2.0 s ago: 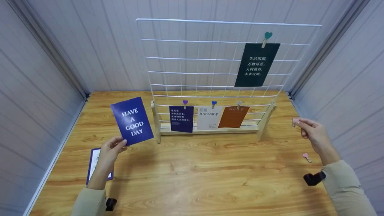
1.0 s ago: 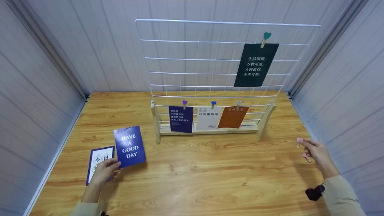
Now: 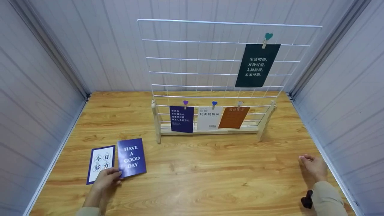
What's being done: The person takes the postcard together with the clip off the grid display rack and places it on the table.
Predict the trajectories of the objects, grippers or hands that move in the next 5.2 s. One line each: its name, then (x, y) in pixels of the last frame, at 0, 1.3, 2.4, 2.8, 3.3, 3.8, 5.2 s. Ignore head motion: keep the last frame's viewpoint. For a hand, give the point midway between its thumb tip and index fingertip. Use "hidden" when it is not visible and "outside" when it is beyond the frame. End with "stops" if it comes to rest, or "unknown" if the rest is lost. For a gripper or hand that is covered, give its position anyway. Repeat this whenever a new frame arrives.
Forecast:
left hand: (119, 171) (116, 172) (132, 142) (145, 138) (157, 137) (172, 135) (206, 114)
right hand: (300, 156) (301, 159) (303, 137) (300, 133) (296, 130) (286, 127) (277, 101)

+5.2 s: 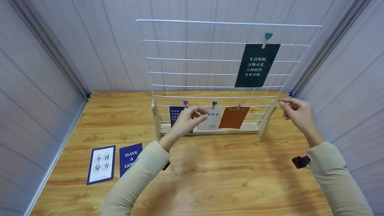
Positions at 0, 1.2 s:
left hand: (206, 114) (229, 89)
right hand: (277, 101) (274, 70)

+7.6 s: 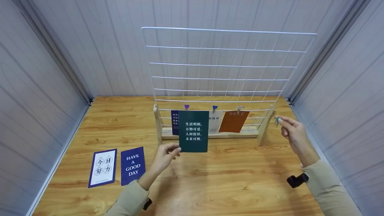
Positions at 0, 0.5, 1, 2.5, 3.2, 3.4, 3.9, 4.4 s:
dark green postcard: (194, 131) (180, 143) (172, 149) (162, 163) (159, 167) stops
green heart clip: (278, 121) (280, 133) (284, 140) (298, 161) (298, 166) (298, 166) (298, 167) (300, 169)
left hand: (179, 147) (168, 159) (161, 166) (151, 178) (148, 182) (147, 182) (145, 182) (145, 179)
right hand: (276, 117) (279, 130) (283, 138) (297, 160) (297, 164) (297, 165) (297, 165) (298, 161)

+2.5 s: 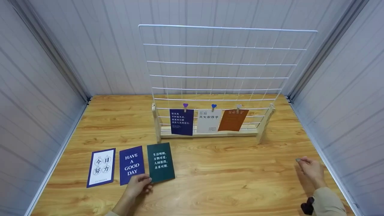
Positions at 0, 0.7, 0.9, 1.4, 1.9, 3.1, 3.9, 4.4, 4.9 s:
left hand: (150, 178) (147, 181) (146, 181) (144, 182) (144, 179) (160, 154) (166, 143) (166, 140) (168, 135)
right hand: (297, 159) (296, 163) (297, 163) (296, 163) (298, 159) (266, 137) (248, 134) (240, 134) (230, 131)

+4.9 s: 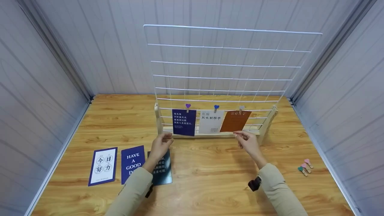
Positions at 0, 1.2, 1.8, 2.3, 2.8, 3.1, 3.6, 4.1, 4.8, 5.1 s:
left hand: (171, 135) (170, 127) (172, 124) stops
right hand: (232, 133) (212, 125) (203, 116) (195, 109) (192, 106) (190, 106) (187, 105) stops

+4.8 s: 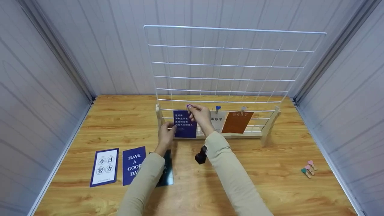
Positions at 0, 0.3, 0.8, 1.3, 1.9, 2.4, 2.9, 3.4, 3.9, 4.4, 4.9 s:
blue postcard with white Chinese text: (185, 124) (185, 124) (185, 125) (186, 126) (186, 127) (188, 131) (191, 136) (192, 142) (191, 149) (190, 160) (189, 164)
purple heart clip: (189, 108) (189, 108) (189, 108) (189, 108) (190, 107) (190, 113) (193, 118) (197, 124) (208, 133) (225, 142) (238, 149)
left hand: (174, 124) (173, 124) (173, 125) (174, 126) (174, 127) (176, 131) (179, 137) (179, 143) (178, 150) (178, 158) (177, 163)
right hand: (187, 105) (187, 105) (188, 104) (187, 105) (187, 104) (187, 109) (190, 115) (195, 122) (206, 130) (223, 140) (236, 146)

